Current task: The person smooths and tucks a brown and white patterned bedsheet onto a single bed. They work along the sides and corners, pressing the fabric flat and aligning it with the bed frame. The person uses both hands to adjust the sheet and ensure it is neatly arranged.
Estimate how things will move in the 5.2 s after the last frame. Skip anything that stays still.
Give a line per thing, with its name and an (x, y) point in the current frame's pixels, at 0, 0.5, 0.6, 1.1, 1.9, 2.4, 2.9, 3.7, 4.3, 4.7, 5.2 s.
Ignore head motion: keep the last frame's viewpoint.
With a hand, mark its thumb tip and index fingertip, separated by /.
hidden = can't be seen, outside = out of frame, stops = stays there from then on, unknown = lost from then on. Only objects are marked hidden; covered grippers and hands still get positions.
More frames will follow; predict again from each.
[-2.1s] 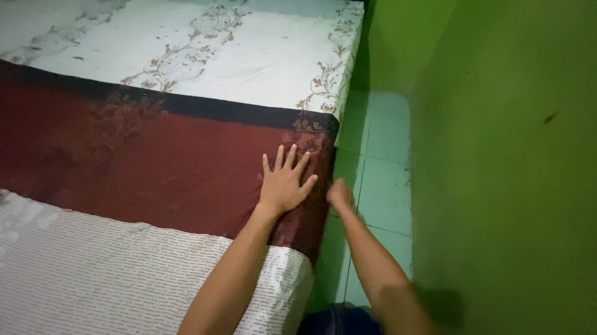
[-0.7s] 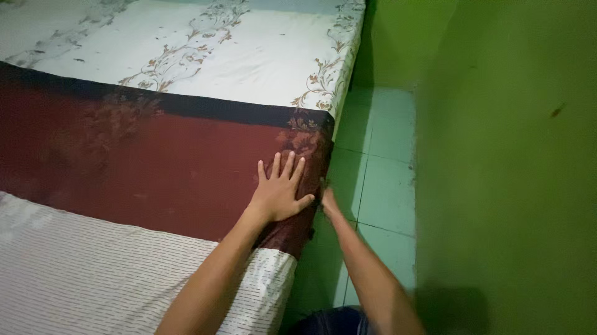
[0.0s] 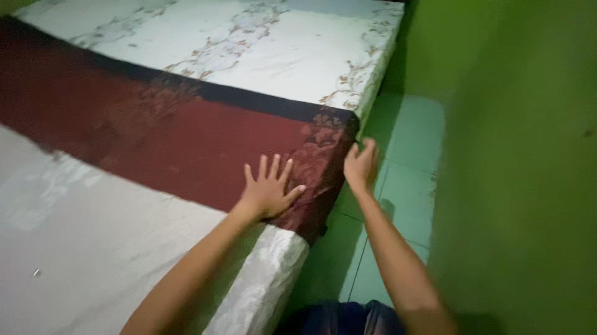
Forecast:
brown and white patterned bedsheet: (159, 144) (122, 156) (120, 156) (121, 147) (180, 125) (217, 97) (242, 62) (271, 34) (280, 34) (277, 35) (282, 28)
left hand: (304, 186)/(291, 157) (249, 168)/(246, 161) (235, 172)/(221, 151) (286, 189)/(262, 161) (326, 170)/(321, 144) (337, 96)/(330, 83) (347, 95)/(340, 78) (356, 53)/(346, 43) (357, 51)/(349, 34) (357, 53)/(349, 37) (356, 55)/(348, 39)
right hand: (355, 147)/(365, 143) (284, 153)/(289, 135) (288, 151)/(295, 133) (306, 137)/(325, 118) (338, 117)/(351, 102) (370, 91)/(384, 80) (349, 57)/(359, 44) (352, 31)/(361, 21) (393, 25)/(396, 27) (389, 54)/(387, 60) (384, 11)/(388, 8)

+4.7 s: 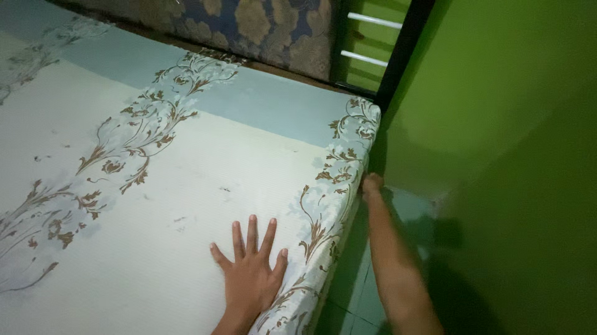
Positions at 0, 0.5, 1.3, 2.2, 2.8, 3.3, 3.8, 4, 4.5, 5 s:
brown and white patterned bedsheet: (168, 172) (158, 184) (108, 205) outside outside outside outside outside outside outside
left hand: (285, 252)/(272, 221) (284, 252)/(271, 221) (283, 247)/(276, 212) outside outside outside outside outside outside outside
right hand: (363, 167)/(361, 171) (351, 129)/(358, 121) (285, 224)/(294, 198) outside outside outside outside outside outside outside

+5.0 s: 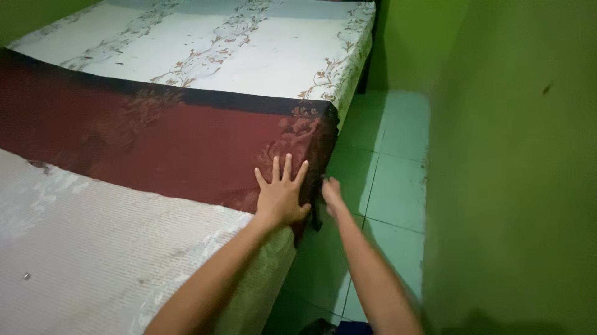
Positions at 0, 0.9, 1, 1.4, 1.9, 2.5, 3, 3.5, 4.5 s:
brown and white patterned bedsheet: (149, 140) (157, 139) (153, 142) (150, 142) (131, 148) (146, 141) (164, 148) (157, 154) (141, 139)
left hand: (308, 207)/(304, 160) (310, 203)/(304, 157) (308, 205)/(306, 159) (304, 211)/(303, 194) (285, 222)/(274, 186) (283, 233)/(273, 191) (286, 239)/(276, 196) (289, 236)/(278, 193) (276, 228)/(265, 190)
right hand: (325, 178)/(329, 176) (333, 146)/(340, 145) (337, 145)/(342, 144) (288, 148)/(284, 143) (287, 162)/(297, 143) (310, 175)/(317, 165) (318, 216)/(331, 204) (315, 208)/(312, 208) (282, 177)/(293, 158)

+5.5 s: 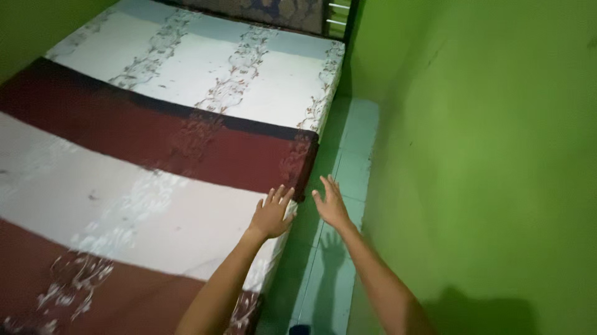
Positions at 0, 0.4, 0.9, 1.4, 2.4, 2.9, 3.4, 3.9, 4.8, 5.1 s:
brown and white patterned bedsheet: (159, 154) (159, 154) (159, 154) (168, 226) (181, 212) (176, 216) (176, 213) (176, 223) (175, 244) (173, 244)
left hand: (294, 215)/(291, 188) (266, 268)/(263, 233) (255, 284)/(253, 258) (265, 296)/(261, 264) (269, 293)/(267, 265) (269, 296)/(268, 267) (270, 293)/(270, 265) (272, 288)/(270, 263) (258, 326)/(255, 292) outside/(255, 308)
right hand: (313, 191)/(322, 175) (303, 231)/(313, 211) (289, 248)/(299, 230) (267, 231)/(270, 215) (299, 207)/(300, 206) (298, 193)/(303, 182) (291, 222)/(286, 218) (288, 237)/(282, 235) (275, 260)/(281, 249) (272, 262)/(274, 242)

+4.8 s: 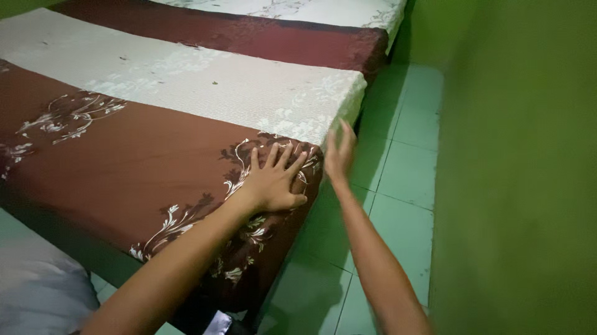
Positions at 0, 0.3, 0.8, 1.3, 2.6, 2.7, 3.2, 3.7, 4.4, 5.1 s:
brown and white patterned bedsheet: (201, 93) (198, 87) (187, 97) (189, 99) (188, 96) (189, 98) (190, 96) (192, 85) (213, 83) (229, 81)
left hand: (307, 202)/(305, 152) (305, 202)/(305, 165) (269, 174)/(262, 146) (270, 174)/(262, 147) (270, 229)/(267, 209) (279, 224)/(277, 181) (274, 258)/(279, 197) (300, 223)/(294, 181) (323, 105)/(312, 88) (326, 110)/(319, 95)
right hand: (332, 132)/(340, 122) (327, 137)/(330, 121) (316, 196)/(304, 196) (318, 203)/(317, 202) (329, 174)/(333, 167) (331, 155)/(339, 148) (320, 174)/(321, 160) (321, 126)/(338, 110) (354, 128)/(362, 127) (361, 112)/(358, 116)

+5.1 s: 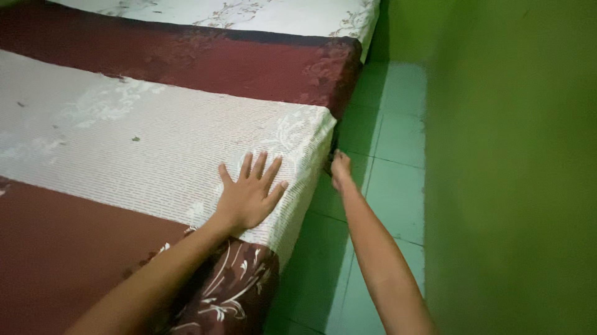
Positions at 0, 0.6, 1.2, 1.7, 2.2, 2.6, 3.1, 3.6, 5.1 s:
brown and white patterned bedsheet: (163, 130) (158, 131) (151, 130) (141, 138) (113, 160) (96, 171) (66, 172) (101, 148) hidden
left hand: (284, 185)/(275, 158) (286, 186)/(278, 157) (285, 187)/(276, 159) (284, 183)/(277, 159) (267, 297)/(260, 239) outside/(231, 306) outside (105, 313)/(84, 263) unknown
right hand: (336, 149)/(333, 150) (335, 160)/(339, 157) (323, 146)/(323, 137) (314, 185)/(308, 186) (300, 215)/(304, 218) (300, 241)/(290, 240) (303, 236)/(312, 229) (203, 251)/(230, 198) unknown

